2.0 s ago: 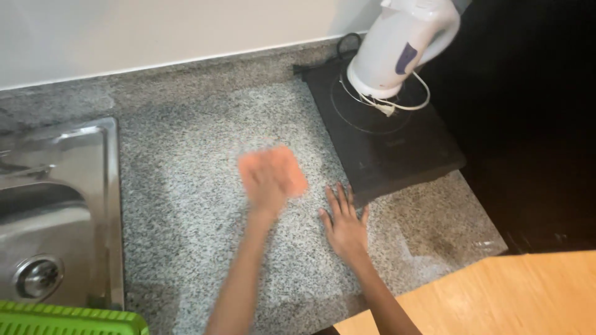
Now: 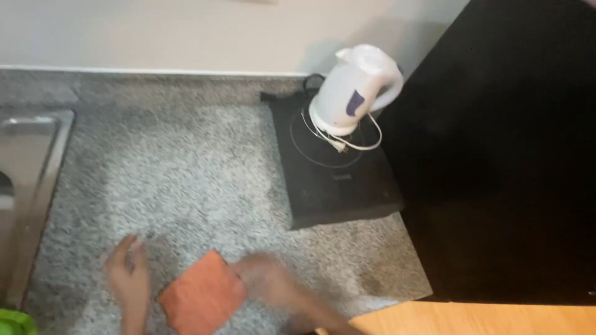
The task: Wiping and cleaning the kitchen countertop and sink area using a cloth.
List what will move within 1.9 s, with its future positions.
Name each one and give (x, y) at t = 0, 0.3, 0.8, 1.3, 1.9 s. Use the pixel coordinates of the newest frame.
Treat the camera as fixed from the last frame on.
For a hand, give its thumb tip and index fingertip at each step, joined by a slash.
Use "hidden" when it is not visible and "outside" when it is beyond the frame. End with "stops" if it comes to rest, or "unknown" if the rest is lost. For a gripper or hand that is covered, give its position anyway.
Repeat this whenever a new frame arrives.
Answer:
green plastic dish rack: (15, 324) (15, 324) (15, 324) (15, 324) outside
left hand: (142, 247)/(139, 239) (291, 141)/(293, 139) (264, 185)/(259, 170) outside outside
right hand: (243, 291)/(238, 272) (395, 117)/(402, 109) (356, 126)/(376, 109) (47, 279)/(47, 268) (86, 330)/(87, 290)

